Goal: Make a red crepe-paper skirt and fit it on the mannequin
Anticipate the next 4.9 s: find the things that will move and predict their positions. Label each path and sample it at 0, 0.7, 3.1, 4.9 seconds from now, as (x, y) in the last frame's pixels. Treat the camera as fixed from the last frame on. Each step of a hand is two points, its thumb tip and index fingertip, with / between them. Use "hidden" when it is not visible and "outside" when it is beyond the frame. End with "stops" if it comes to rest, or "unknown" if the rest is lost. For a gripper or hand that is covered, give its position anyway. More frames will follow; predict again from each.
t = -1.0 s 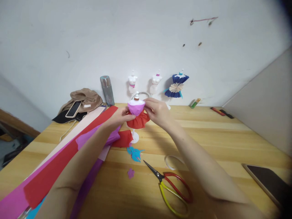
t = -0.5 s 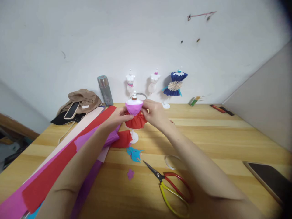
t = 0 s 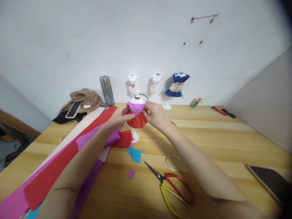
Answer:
mini mannequin with purple bodice and red skirt: (136, 115) (134, 116) (131, 118) (134, 118)
thin white tape roll: (139, 99) (141, 101) (140, 105) (143, 103)
right hand: (142, 108)/(139, 112) (141, 109)/(138, 112) (138, 111)/(134, 109) (140, 113)/(135, 112)

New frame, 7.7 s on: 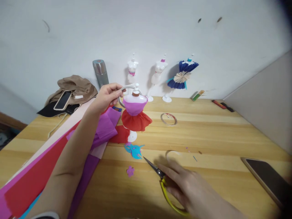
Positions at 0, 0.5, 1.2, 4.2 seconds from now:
thin white tape roll: (128, 96) (128, 93) (131, 92) (145, 98)
scissors with red and yellow handles: (164, 179) (160, 192) (160, 192) hidden
left hand: (124, 91)/(124, 92) (123, 89)/(123, 91) (131, 88)/(133, 91) (136, 90)/(140, 87)
right hand: (169, 180)/(154, 166) (174, 108)/(163, 85) (131, 86)/(128, 93) unknown

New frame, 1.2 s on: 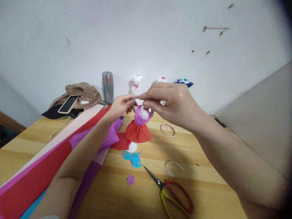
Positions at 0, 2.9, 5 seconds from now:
thin white tape roll: (139, 103) (149, 109) (132, 120)
scissors with red and yellow handles: (166, 190) hidden (160, 148)
left hand: (138, 100)/(139, 102) (142, 102)/(145, 99) (134, 106)/(133, 106)

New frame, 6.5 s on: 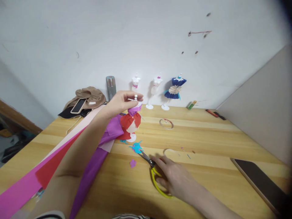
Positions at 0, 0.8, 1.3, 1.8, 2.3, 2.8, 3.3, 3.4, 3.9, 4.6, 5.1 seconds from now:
thin white tape roll: hidden (144, 121) (146, 129) stops
right hand: (162, 177)/(150, 158) (136, 125)/(136, 122) (152, 121)/(147, 118) (142, 100)/(137, 94) (135, 97)/(131, 95) (145, 101)/(145, 93) (135, 122)/(137, 121) (137, 122)/(138, 122) (137, 117)/(138, 121) (136, 122)/(140, 121) (136, 126)/(139, 122)

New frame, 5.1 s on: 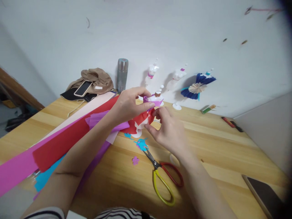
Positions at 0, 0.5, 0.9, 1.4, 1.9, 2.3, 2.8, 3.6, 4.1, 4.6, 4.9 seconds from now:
left hand: (154, 103)/(151, 100) (153, 102)/(151, 99) (154, 103)/(151, 100) (153, 103)/(151, 100) (153, 104)/(151, 100) (153, 103)/(152, 100) (153, 103)/(151, 100) (145, 121)/(139, 123) (145, 116)/(140, 122) (147, 114)/(143, 121) (147, 115)/(144, 121)
right hand: (148, 123)/(153, 119) (148, 121)/(150, 122) (159, 118)/(159, 122) (154, 116)/(150, 115) (156, 112)/(154, 117) (158, 114)/(157, 116) (155, 113)/(156, 116) (152, 113)/(154, 115) stops

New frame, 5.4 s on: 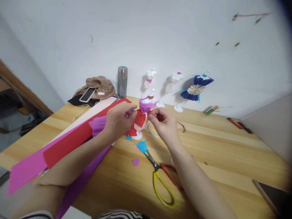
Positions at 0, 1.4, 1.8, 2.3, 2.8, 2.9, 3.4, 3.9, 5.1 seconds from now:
left hand: (135, 111)/(137, 109) (149, 108)/(146, 108) (149, 109)/(147, 108) (144, 115)/(146, 110) (144, 115)/(146, 110) (145, 116)/(147, 110) (145, 113)/(145, 112) (145, 114)/(144, 113) (141, 113)/(142, 112)

